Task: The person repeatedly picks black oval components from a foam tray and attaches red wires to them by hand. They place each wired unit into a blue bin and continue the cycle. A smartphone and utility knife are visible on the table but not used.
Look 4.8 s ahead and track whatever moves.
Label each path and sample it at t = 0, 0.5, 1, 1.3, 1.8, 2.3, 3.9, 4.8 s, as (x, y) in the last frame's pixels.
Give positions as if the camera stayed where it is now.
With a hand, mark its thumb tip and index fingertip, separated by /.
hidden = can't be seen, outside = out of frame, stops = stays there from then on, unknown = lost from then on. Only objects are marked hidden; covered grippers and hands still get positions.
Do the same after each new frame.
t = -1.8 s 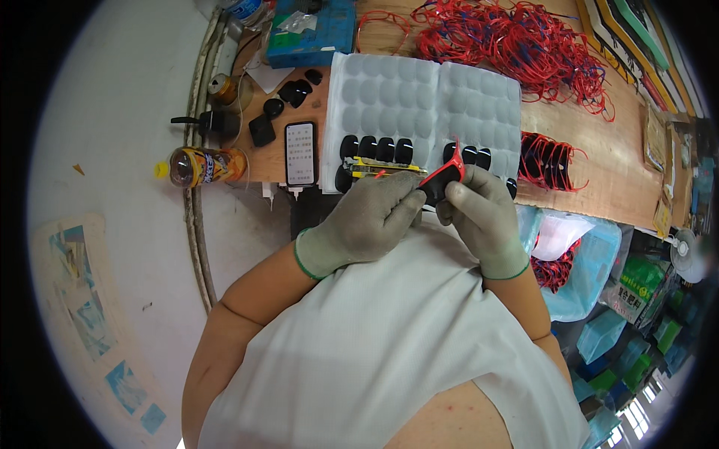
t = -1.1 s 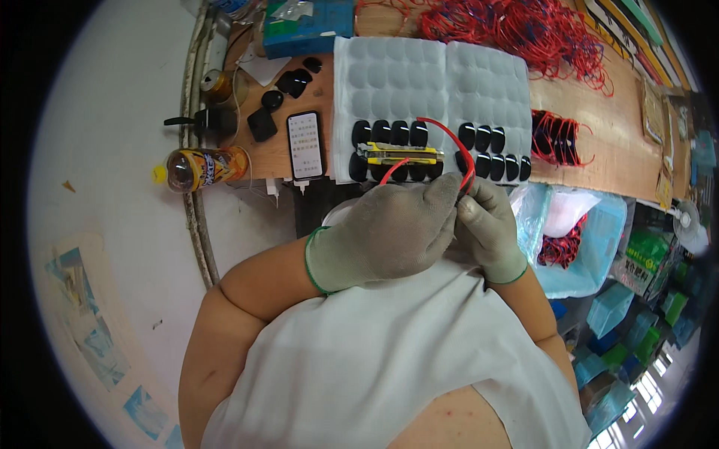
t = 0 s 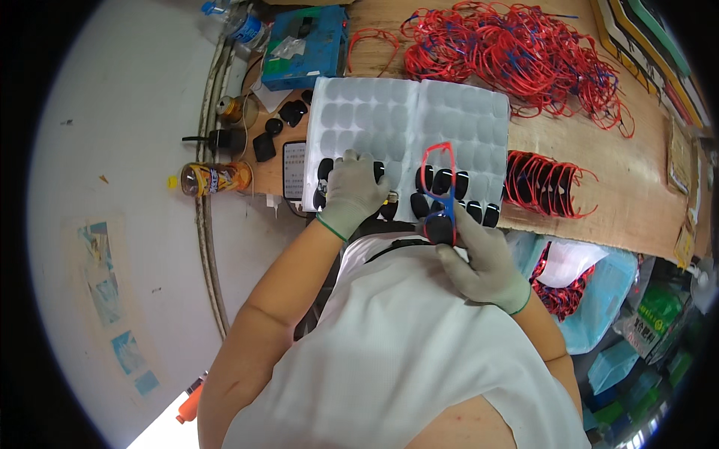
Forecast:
red and blue sunglasses frame: (442, 198) (445, 206) (330, 241) (334, 233) (394, 239) (397, 233) (354, 246) (374, 235)
black oval lens: (377, 171) (364, 171) (325, 235) (329, 233) (391, 244) (391, 236) (353, 250) (370, 234)
left hand: (383, 178)/(365, 161) (380, 177)/(375, 165) (309, 224)/(328, 215) (309, 225)/(331, 228) (369, 244)/(387, 232) (375, 224)/(392, 222) (335, 239)/(350, 248) (350, 231)/(361, 240)
right hand: (447, 254)/(438, 203) (429, 235)/(431, 201) (334, 258)/(335, 251) (341, 255)/(343, 258) (416, 262)/(410, 264) (405, 258)/(409, 260) (364, 269)/(361, 262) (374, 256)/(376, 253)

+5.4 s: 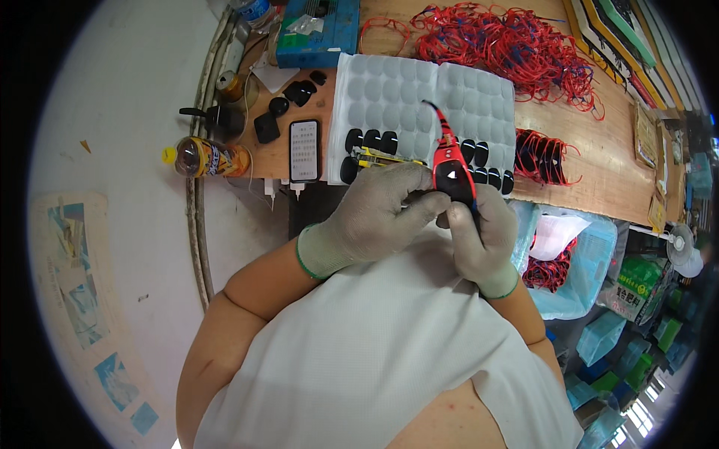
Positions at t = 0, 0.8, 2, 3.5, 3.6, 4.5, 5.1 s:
red and blue sunglasses frame: (456, 189) (477, 172) (559, 162) stops
red and blue sunglasses frame: (384, 34) (384, 34) (361, 37) (416, 184) (426, 182) (428, 189) (421, 205)
black oval lens: (453, 182) (469, 183) hidden hidden hidden hidden hidden
black oval lens: (481, 154) (481, 154) (481, 154) (438, 187) (447, 187) (446, 190) (442, 205)
left hand: (438, 203)/(445, 193) (453, 177)/(456, 166) (357, 33)/(371, 9) (412, 193)/(427, 178) (423, 194)/(435, 184) (425, 204)/(432, 206) (419, 218)/(420, 212)
right hand: (451, 209)/(452, 199) (464, 199)/(468, 190) (556, 155)/(551, 160) (447, 197)/(453, 169) (453, 197)/(464, 165) (469, 181)/(443, 188) (463, 195)/(440, 198)

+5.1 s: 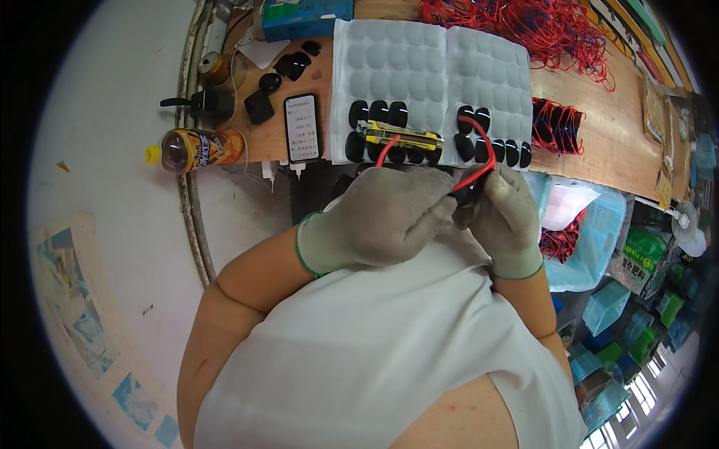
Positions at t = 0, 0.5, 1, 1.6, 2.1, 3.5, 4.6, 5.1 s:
red and blue sunglasses frame: (447, 191) (479, 199) (498, 191) (457, 207) (438, 186) (476, 178) (505, 178) (508, 171)
black oval lens: (469, 189) (493, 195) (513, 196) (478, 204) (448, 205) hidden hidden hidden
black oval lens: (398, 114) (398, 114) (398, 114) (398, 114) (388, 112) (462, 175) (486, 174) (499, 161)
left hand: (444, 204)/(444, 197) (470, 213)/(473, 203) (493, 215)/(499, 200) (448, 224)/(466, 185) (420, 118)/(416, 110) (454, 153)/(466, 154) (495, 167)/(492, 175) (488, 187)/(494, 181)
right hand: (492, 178)/(465, 180) (516, 183)/(491, 187) (518, 216)/(509, 198) (472, 216)/(453, 203) (468, 229)/(466, 217) (482, 199)/(468, 196) (507, 193)/(494, 194) (505, 193)/(497, 186)

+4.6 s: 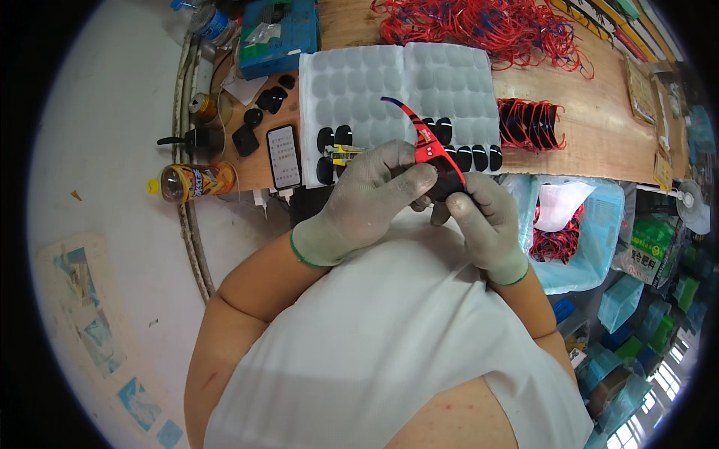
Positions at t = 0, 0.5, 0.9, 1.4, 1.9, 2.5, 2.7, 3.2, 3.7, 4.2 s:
red and blue sunglasses frame: (447, 182) (447, 174) (419, 179) (454, 152) (535, 151) (551, 135) (550, 136) (550, 134) (555, 135) (559, 125)
red and blue sunglasses frame: hidden hidden hidden hidden hidden outside outside (359, 0) (332, 135) (322, 116)
black oval lens: (443, 181) (449, 167) (425, 178) (449, 161) (524, 157) hidden hidden hidden hidden hidden
left hand: (428, 172)/(430, 180) (426, 192)/(435, 186) (392, 194)/(407, 183) (431, 159)/(450, 154) outside outside outside (370, 5)/(362, 3) (333, 146)/(342, 127) (329, 126)/(331, 97)
right hand: (453, 196)/(443, 198) (445, 196)/(438, 190) (414, 204)/(407, 190) (444, 169)/(443, 158) (535, 162)/(537, 153) (550, 125)/(546, 128) (549, 124)/(545, 129) (552, 121)/(546, 129) (549, 135)/(551, 123) (557, 121)/(559, 115)

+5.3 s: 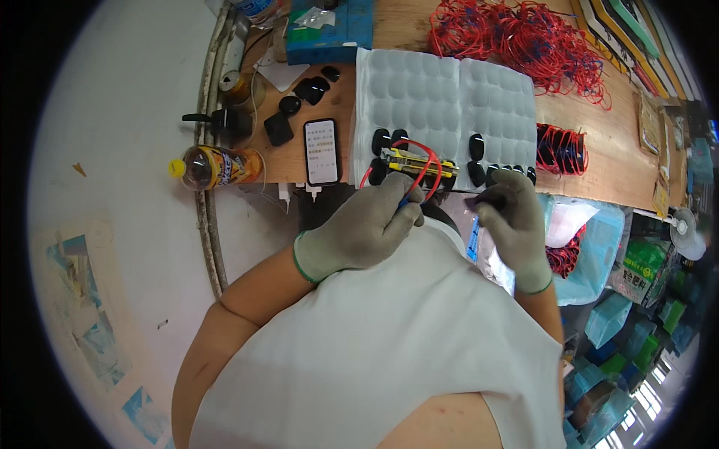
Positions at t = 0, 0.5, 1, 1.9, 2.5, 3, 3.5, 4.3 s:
red and blue sunglasses frame: (404, 200) (423, 181) (515, 201) (466, 210) (471, 208) (514, 202) (499, 210) (501, 161)
black oval lens: (483, 201) (451, 181) (538, 197) (485, 205) (494, 208) (533, 195) (515, 209) (501, 187)
left hand: (409, 206)/(416, 200) (431, 197)/(437, 185) (518, 216)/(519, 210) (463, 222)/(467, 211) (468, 220)/(467, 216) (514, 214)/(526, 184) (493, 226)/(507, 195) (379, 137)/(358, 140)
right hand: (481, 211)/(490, 180) (468, 180)/(457, 163) (555, 183)/(529, 194) (500, 197)/(475, 199) (515, 201)/(489, 198) (531, 206)/(513, 204) (522, 211)/(521, 176) (497, 203)/(498, 163)

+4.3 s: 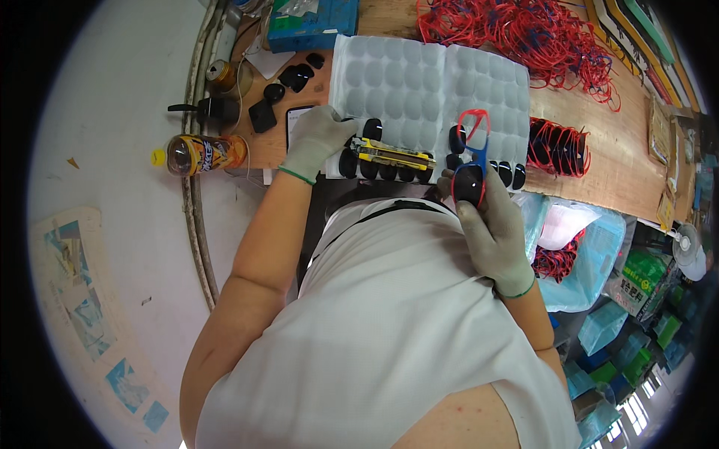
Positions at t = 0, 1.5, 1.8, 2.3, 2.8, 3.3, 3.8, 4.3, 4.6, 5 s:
red and blue sunglasses frame: (473, 157) (488, 190) (491, 187) (508, 196) (516, 192) (584, 158) (579, 153) (570, 154) (576, 154) (585, 153)
black oval lens: (351, 128) (478, 183) (481, 182) (505, 182) (491, 186) hidden hidden hidden hidden hidden
left hand: (357, 126)/(336, 129) (474, 161)/(479, 173) (471, 178)/(474, 185) (486, 202)/(486, 190) (492, 200)/(505, 187) (493, 179)/(494, 167) (510, 178)/(514, 170) (522, 176)/(524, 167) (487, 48)/(475, 42) outside
right hand: (465, 203)/(470, 159) (488, 203)/(487, 204) (486, 202)/(482, 197) (501, 211)/(499, 195) (489, 212)/(490, 199) (577, 161)/(583, 148) (569, 154)/(571, 145) (564, 143)/(558, 151) (574, 143)/(568, 146) (592, 172)/(589, 167)

